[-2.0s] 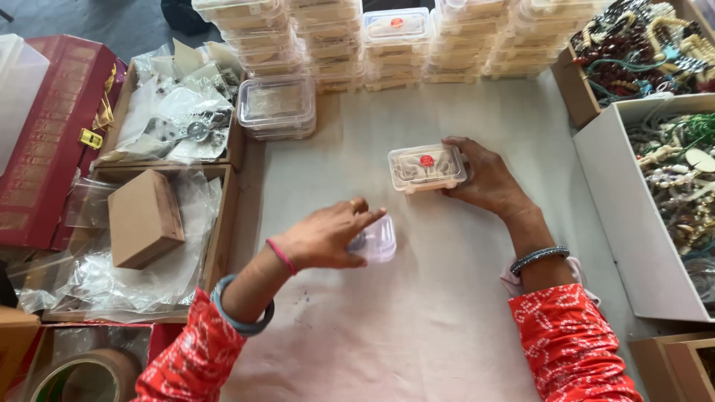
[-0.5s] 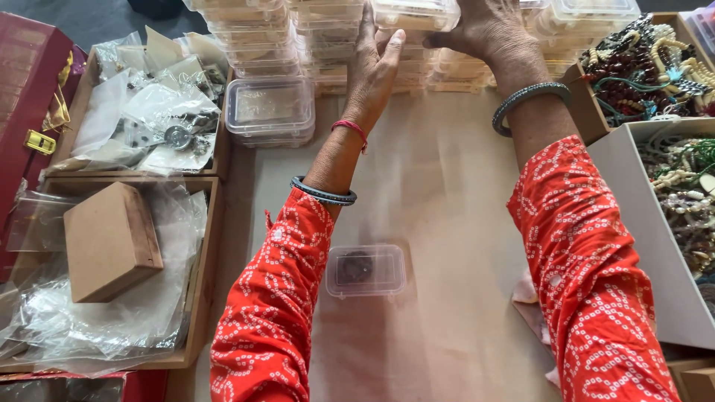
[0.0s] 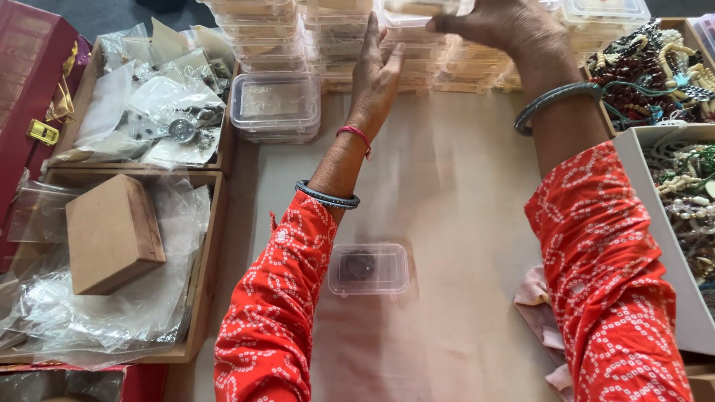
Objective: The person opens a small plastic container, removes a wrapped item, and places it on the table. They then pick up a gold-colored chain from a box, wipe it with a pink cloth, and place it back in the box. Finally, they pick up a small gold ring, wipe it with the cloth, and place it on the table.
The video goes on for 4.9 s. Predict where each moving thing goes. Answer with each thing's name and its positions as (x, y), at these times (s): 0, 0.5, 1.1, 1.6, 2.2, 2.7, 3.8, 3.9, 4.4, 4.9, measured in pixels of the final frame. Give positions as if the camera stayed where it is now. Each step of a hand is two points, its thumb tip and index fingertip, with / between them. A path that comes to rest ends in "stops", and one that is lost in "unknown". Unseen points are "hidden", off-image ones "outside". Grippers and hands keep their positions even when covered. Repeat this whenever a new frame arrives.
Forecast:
clear hinged plastic box: (369, 269) (369, 269) (369, 269) (419, 348) (416, 369) (388, 368) (431, 373) (430, 368) (424, 362) (428, 372)
dark jewelry piece in small plastic bag: (357, 266) (357, 266) (357, 266) (357, 266) (357, 266) (357, 266) (357, 266) (357, 266) (357, 266) (409, 362)
left hand: (401, 44)/(367, 8) (401, 94)/(380, 56) (315, 251)/(315, 221) (405, 387)/(369, 300) (412, 395)/(392, 332) (402, 390)/(392, 328) (398, 389)/(400, 327) (404, 389)/(394, 322) outside/(392, 323) outside/(393, 327)

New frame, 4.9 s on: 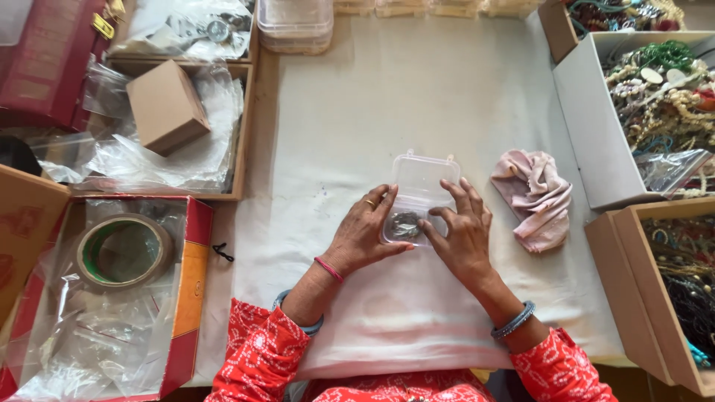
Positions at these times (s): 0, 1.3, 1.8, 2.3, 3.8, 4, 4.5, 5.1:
clear hinged plastic box: (420, 205) (499, 199) stops
dark jewelry piece in small plastic bag: (406, 226) (394, 186) (423, 174) (421, 176) (409, 171) (409, 172) (406, 179) (411, 171)
beige drawstring pouch: hidden hidden hidden hidden outside outside outside (372, 166)
left hand: (411, 248)/(393, 184) (430, 280)/(434, 243) unknown
right hand: (422, 226)/(431, 220) (408, 185)/(411, 159) (434, 173)/(440, 149) (432, 177)/(437, 154) (411, 182)/(424, 159) (412, 182)/(425, 160) (407, 190)/(418, 164) (396, 200)/(388, 186)

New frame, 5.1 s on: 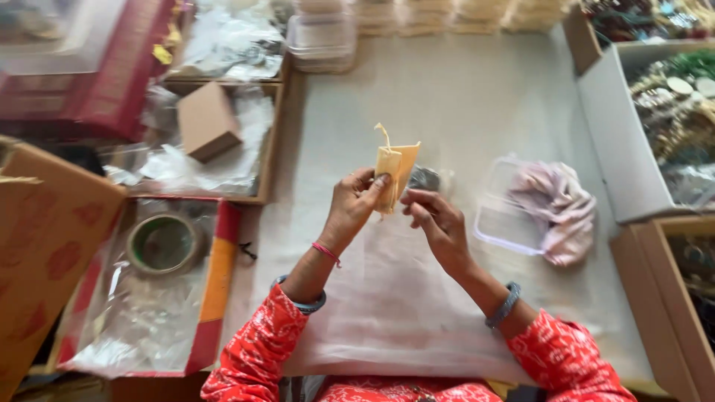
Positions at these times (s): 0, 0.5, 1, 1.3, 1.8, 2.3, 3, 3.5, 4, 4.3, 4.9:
dark jewelry piece in small plastic bag: (426, 180) (426, 180) (426, 180) (426, 180) (430, 180) (438, 186) (425, 207) hidden hidden hidden hidden
beige drawstring pouch: (393, 175) (396, 195) (375, 215) (403, 213) (403, 209) (397, 208) (396, 215) (393, 219) (411, 213) (404, 207) (392, 202)
left hand: (385, 178)/(390, 175) (388, 215)/(372, 183) (388, 234)/(386, 190) (409, 254)/(403, 171) (414, 239)/(392, 170) (415, 237)/(391, 170) (418, 247)/(408, 177) (420, 242)/(416, 184) (412, 243)/(407, 177) (383, 185)/(388, 161) (356, 163)/(388, 169)
right hand: (416, 208)/(409, 195) (400, 229)/(398, 223) (401, 225)/(397, 225) (418, 211)/(413, 210) (434, 186)/(445, 163) (442, 190)/(447, 174) (420, 216)/(421, 194) (412, 224)/(410, 217) (426, 210)/(420, 199) (434, 211)/(418, 200) (431, 212)/(429, 182)

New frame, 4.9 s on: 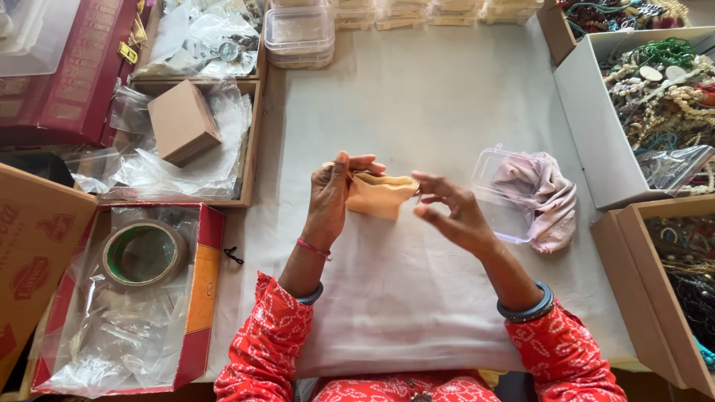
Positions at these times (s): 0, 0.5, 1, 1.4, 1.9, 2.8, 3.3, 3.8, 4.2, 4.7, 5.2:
clear hinged plastic box: (505, 200) (505, 200) (505, 200) (505, 200) (505, 200) (505, 200) (443, 172) (404, 170) (407, 160) (403, 165) (408, 160)
beige drawstring pouch: (379, 195) (378, 194) (388, 205) (402, 230) (422, 205) (432, 181) (481, 154) (397, 177) (391, 185) (386, 181) (406, 178)
left hand: (341, 156)/(374, 162) (322, 153)/(353, 166) (346, 161)/(372, 192) (357, 158)/(379, 193) (413, 212)/(417, 191) (388, 166)/(407, 160) (425, 205)/(414, 196) (384, 202)/(366, 160) (387, 196)/(387, 169) (365, 175)/(358, 164) (395, 187)/(398, 174)
right hand: (418, 203)/(415, 173) (438, 187)/(436, 183) (402, 226)/(417, 171) (403, 239)/(409, 204) (429, 194)/(432, 174) (447, 194)/(449, 164) (511, 156)/(505, 138) (412, 170)/(406, 159) (404, 183)/(400, 173) (394, 204)/(390, 185) (401, 204)/(396, 188)

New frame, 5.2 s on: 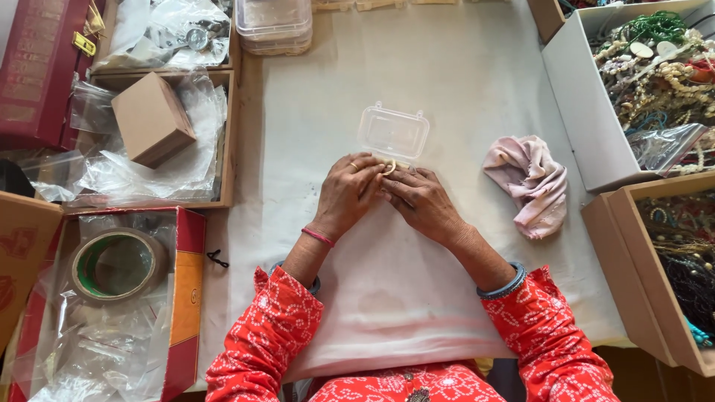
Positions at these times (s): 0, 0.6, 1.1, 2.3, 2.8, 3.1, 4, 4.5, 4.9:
clear hinged plastic box: (392, 151) (387, 155) (382, 153) (382, 158) (374, 173) stops
left hand: (380, 179)/(382, 165) (380, 185)/(382, 171) (378, 188)/(380, 171) (376, 184)/(381, 171) (377, 179)/(352, 155) (354, 187)/(367, 163) (363, 197)/(372, 168) (357, 191)/(370, 168) (352, 191)/(367, 168)
right hand: (387, 196)/(380, 181) (417, 204)/(418, 195) (392, 171)/(383, 165) (427, 145)/(437, 127) (425, 177)/(411, 165) (427, 185)/(403, 177) (402, 190)/(402, 177) (401, 193)/(401, 175) (401, 197)/(401, 172)

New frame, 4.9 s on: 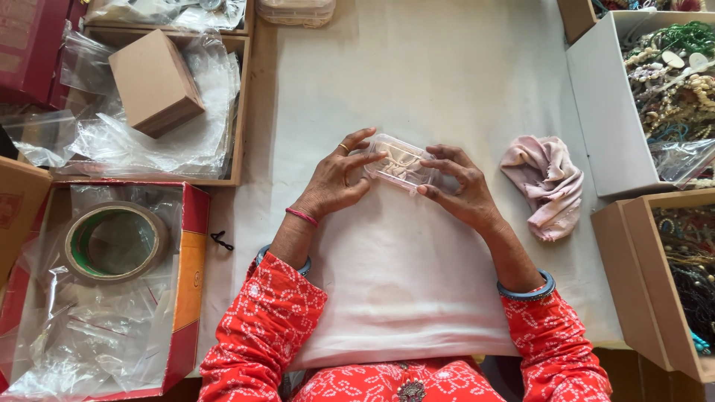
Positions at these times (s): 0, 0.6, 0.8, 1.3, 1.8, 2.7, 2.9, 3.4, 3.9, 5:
clear hinged plastic box: (398, 163) (400, 163) (400, 162) (400, 160) (403, 160) (399, 162) (401, 160) (399, 155) (408, 95) outside
beige drawstring pouch: (398, 164) (399, 164) (399, 163) (398, 161) (402, 161) (398, 162) (399, 160) (398, 156) (407, 97) outside
left hand: (365, 179)/(385, 155) (374, 166)/(365, 180) (377, 167)/(369, 186) (374, 166)/(366, 189) (382, 168)/(384, 159) (368, 153)/(364, 156) (365, 151)/(363, 153) (364, 153)/(357, 136) (352, 135)/(338, 117) (366, 149)/(368, 146)
right hand: (417, 190)/(420, 164) (417, 193)/(420, 164) (417, 192)/(421, 163) (415, 191)/(417, 163) (415, 195)/(418, 163) (420, 173)/(428, 155) (424, 171)/(430, 153) (432, 157)/(429, 142) (439, 99)/(444, 86) outside

